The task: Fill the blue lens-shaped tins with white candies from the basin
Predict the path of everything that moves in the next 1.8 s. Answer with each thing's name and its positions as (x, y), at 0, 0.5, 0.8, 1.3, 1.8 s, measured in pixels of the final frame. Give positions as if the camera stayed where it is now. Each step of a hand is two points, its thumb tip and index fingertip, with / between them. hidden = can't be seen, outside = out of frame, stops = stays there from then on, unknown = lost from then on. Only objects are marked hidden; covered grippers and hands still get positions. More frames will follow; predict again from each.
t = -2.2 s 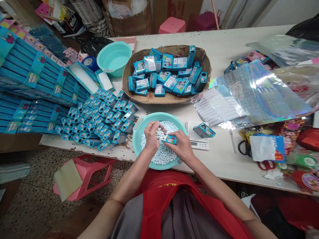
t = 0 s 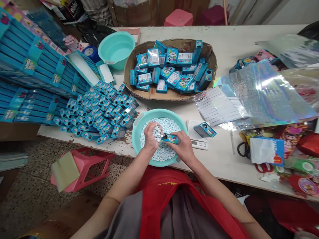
left hand: (156, 123)/(158, 126) (160, 119)/(159, 126) (161, 118)/(159, 123) (163, 115)/(162, 122) (166, 114)/(162, 120)

